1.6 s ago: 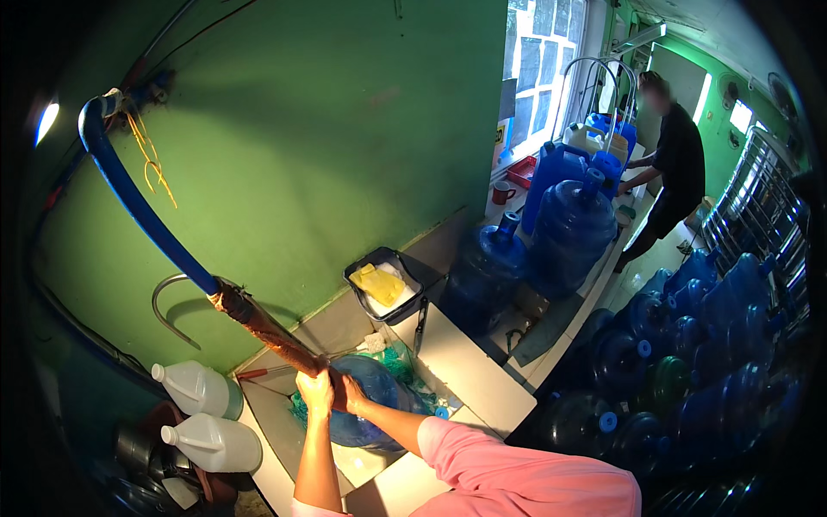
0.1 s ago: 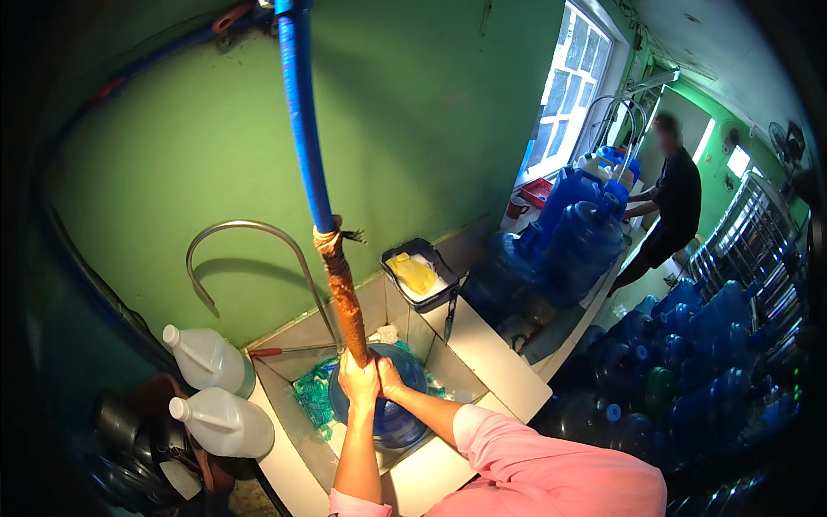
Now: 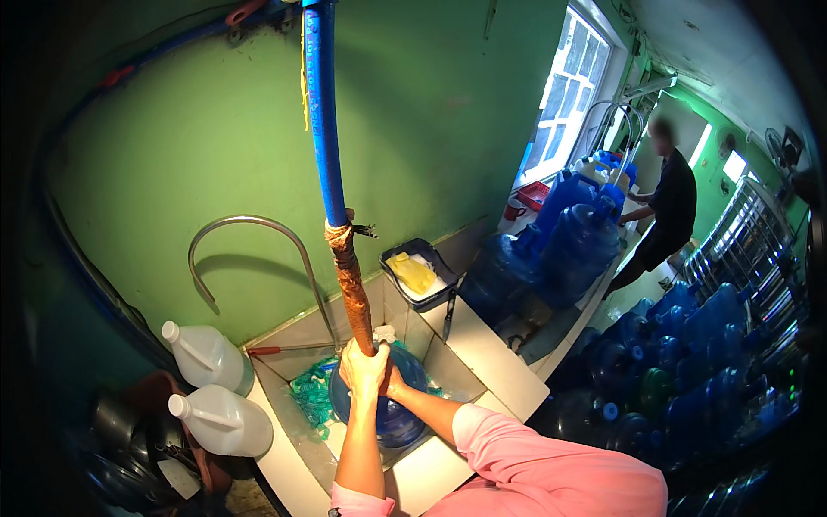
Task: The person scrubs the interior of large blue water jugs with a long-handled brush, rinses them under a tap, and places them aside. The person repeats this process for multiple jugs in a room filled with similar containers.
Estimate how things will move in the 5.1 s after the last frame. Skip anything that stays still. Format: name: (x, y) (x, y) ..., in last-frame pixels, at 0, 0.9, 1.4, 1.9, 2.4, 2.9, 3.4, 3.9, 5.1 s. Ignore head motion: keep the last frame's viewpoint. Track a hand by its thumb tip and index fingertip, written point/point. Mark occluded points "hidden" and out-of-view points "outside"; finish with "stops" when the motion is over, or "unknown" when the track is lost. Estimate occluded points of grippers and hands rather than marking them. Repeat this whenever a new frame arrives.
blue water jug with small white sticker: (381, 401) (377, 391) (383, 389) (388, 391) (386, 394) (378, 401) (401, 380) (329, 391) (298, 384)
blue pipe with brown wrapped hose end: (341, 246) (340, 247) (330, 243) (333, 245) (360, 236) (346, 241) stops
left hand: (375, 348)/(365, 345) (351, 354)/(343, 353) (358, 344)/(347, 344) (357, 344)/(349, 347) (379, 360)/(367, 356) (317, 377)/(291, 376) (303, 418)/(299, 393) (325, 509)/(218, 438) (417, 515)/(308, 369)
right hand: (355, 374)/(360, 362) (340, 379)/(341, 363) (345, 373)/(343, 357) (346, 373)/(348, 362) (354, 386)/(354, 370) (385, 362)/(388, 343) (550, 289)/(533, 282) (442, 340)/(430, 347) (390, 382)/(379, 385)

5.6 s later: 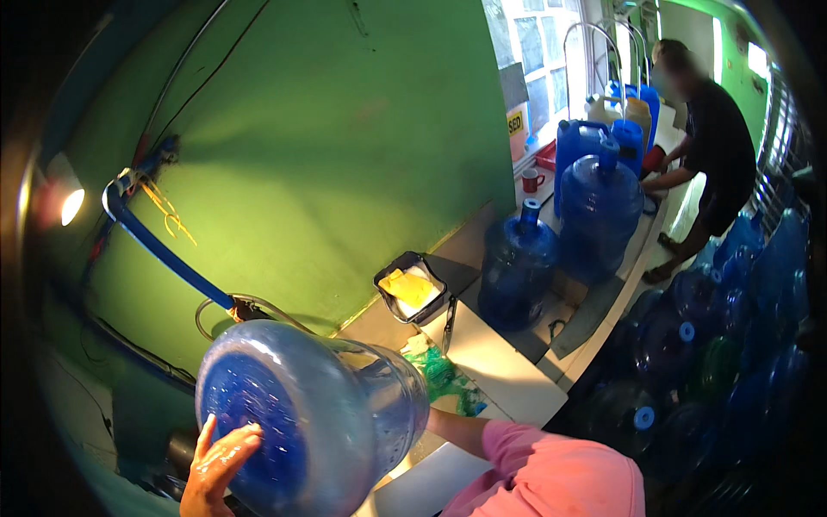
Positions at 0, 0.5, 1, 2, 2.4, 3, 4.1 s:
blue water jug with small white sticker: (310, 414) (321, 420) (338, 437) (282, 473) (251, 461) (271, 450) (271, 450)
left hand: outside/(256, 433) outside/(287, 451) outside/(237, 480) (315, 477)/(314, 469) (359, 458)/(354, 452) (401, 497)/(388, 493) (406, 458)/(397, 460)
right hand: (394, 398)/(387, 401) (402, 400)/(396, 403) (440, 378)/(440, 379) outside/(153, 484) (253, 516)/(218, 491) (347, 395)/(360, 363) (397, 443)/(399, 432)

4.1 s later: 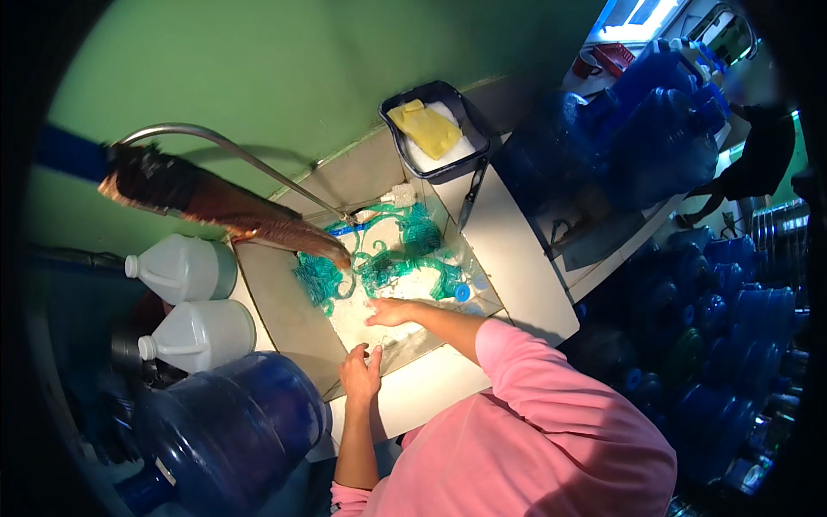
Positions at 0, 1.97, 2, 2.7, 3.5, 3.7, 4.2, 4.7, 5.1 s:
blue jug cap: (463, 292) (363, 273) (364, 274) (362, 282) (367, 267) (383, 253) (417, 276) (455, 291) hidden
left hand: (378, 349)/(365, 348) (368, 350)/(361, 348) (368, 349)/(361, 347) (360, 356)/(352, 356) (368, 353)/(360, 354) (370, 354)/(364, 355) (368, 357)/(358, 362) (376, 361)/(361, 362) (377, 361)/(361, 362)
right hand: (366, 324)/(366, 306) (358, 276)/(363, 267) (358, 277)/(364, 265) (354, 282)/(356, 273) (370, 273)/(373, 263) (378, 254)/(387, 245) (415, 280)/(415, 274) (458, 302)/(462, 295) (457, 306)/(458, 297)

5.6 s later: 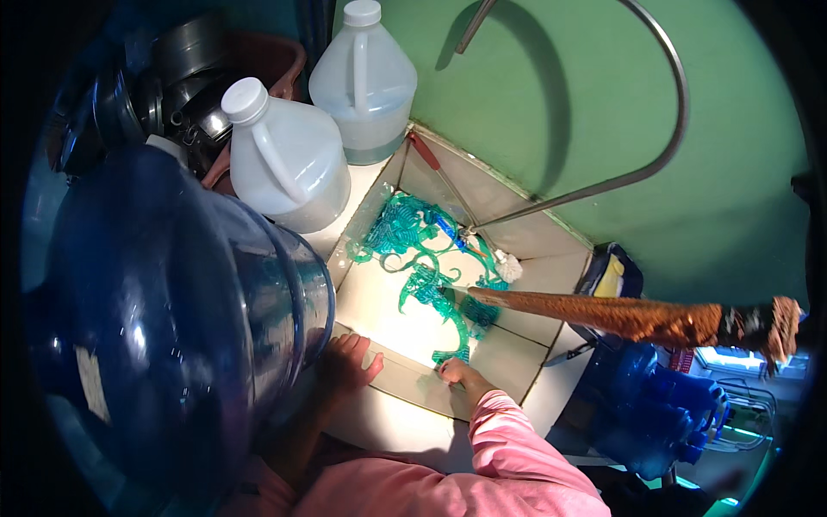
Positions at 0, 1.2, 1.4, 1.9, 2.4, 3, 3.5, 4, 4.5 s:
blue jug cap: hidden (438, 361) (450, 367) (457, 343) (477, 376) (489, 396) (472, 400) (462, 406) (461, 409)
left hand: (379, 358)/(366, 350) (437, 382)/(449, 355) (445, 385)/(456, 367) (452, 355)/(463, 349) (468, 375)/(476, 372) (474, 400)/(476, 395) (468, 409)/(469, 394) (456, 411)/(455, 400) (461, 417)/(464, 404)
right hand: (439, 382)/(434, 375) (444, 335)/(441, 334) (467, 345)/(451, 338) (456, 375)/(470, 366) (496, 393)/(503, 390) (492, 411)/(506, 402) (468, 410)/(479, 392) (458, 416)/(468, 397) (461, 413)/(472, 400)

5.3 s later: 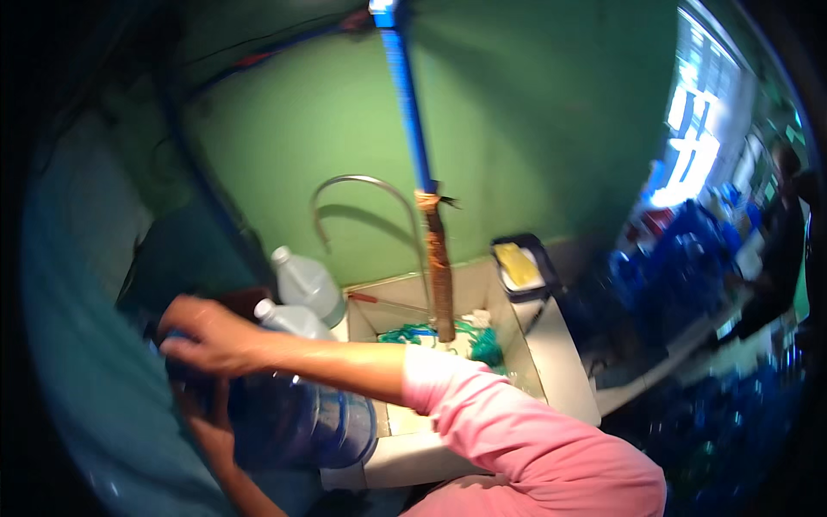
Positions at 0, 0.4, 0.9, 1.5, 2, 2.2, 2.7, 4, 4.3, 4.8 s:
blue water jug with small white sticker: (287, 416) (310, 407) (314, 398) (314, 383) (458, 390) (669, 358) (688, 337) (637, 315) stops
blue jug cap: (160, 339) hidden hidden hidden (460, 263) (754, 268) (729, 277) (667, 247) stops
clear grayish water jug with black writing: (618, 460) (618, 460) (618, 460) (618, 460) (618, 460) (618, 460) (618, 460) (614, 468) (631, 466) (668, 452)
left hand: (221, 378)/(172, 362) (232, 396)/(174, 366) (251, 395)/(168, 363) (248, 405)/(191, 366) (248, 414)/(199, 362) (321, 390)/(307, 362) (413, 414)/(408, 389) (506, 426)/(508, 400) (498, 439)/(495, 414) (444, 437)/(445, 414)
right hand: (196, 343)/(190, 322) (190, 400)/(185, 378) (206, 402)/(190, 375) (210, 406)/(192, 378) (443, 340)/(491, 283) (716, 306)/(750, 260) (711, 281)/(730, 273) (621, 468)/(644, 457) (657, 463)/(677, 462) unknown

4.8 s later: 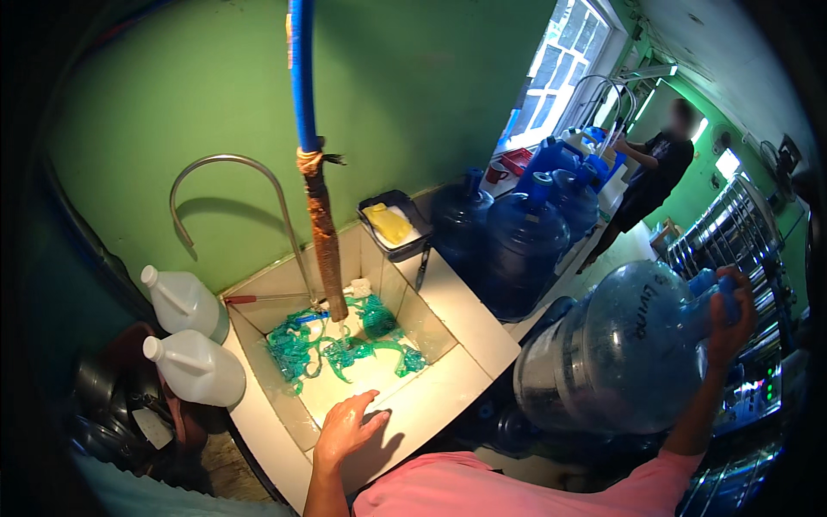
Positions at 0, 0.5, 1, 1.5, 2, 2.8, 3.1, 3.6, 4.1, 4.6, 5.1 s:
clear grayish water jug with black writing: (620, 349) (334, 340) (335, 349) (348, 343) (350, 350) (362, 352) (363, 349) (369, 344) (361, 338) (351, 345) (352, 343)
yellow sponge: (388, 222) (388, 222) (388, 222) (379, 218) (393, 231) (332, 315) (370, 326) (379, 322) (385, 333) (374, 336) (374, 325)
blue pipe with brown wrapped hose end: (314, 178) (314, 178) (307, 195) (313, 175) stops
left hand: (387, 416)/(374, 393) (377, 371)/(349, 300) (349, 339)/(324, 324) (360, 336)/(333, 328) (359, 348)/(323, 330) (355, 348)/(348, 335) (364, 347)/(348, 337) (374, 334)/(359, 322) (379, 334)/(364, 325) (355, 337)/(335, 333) (357, 343)/(334, 334)
right hand: (716, 294)/(726, 295) (371, 362)/(383, 316) (310, 315)/(311, 319) (382, 244)/(373, 222) (380, 233)/(385, 227) (325, 334)/(327, 324) (363, 349)/(354, 327) (366, 327)/(359, 311) (380, 347)/(368, 320) (365, 331)/(351, 320) (368, 324)/(361, 323)

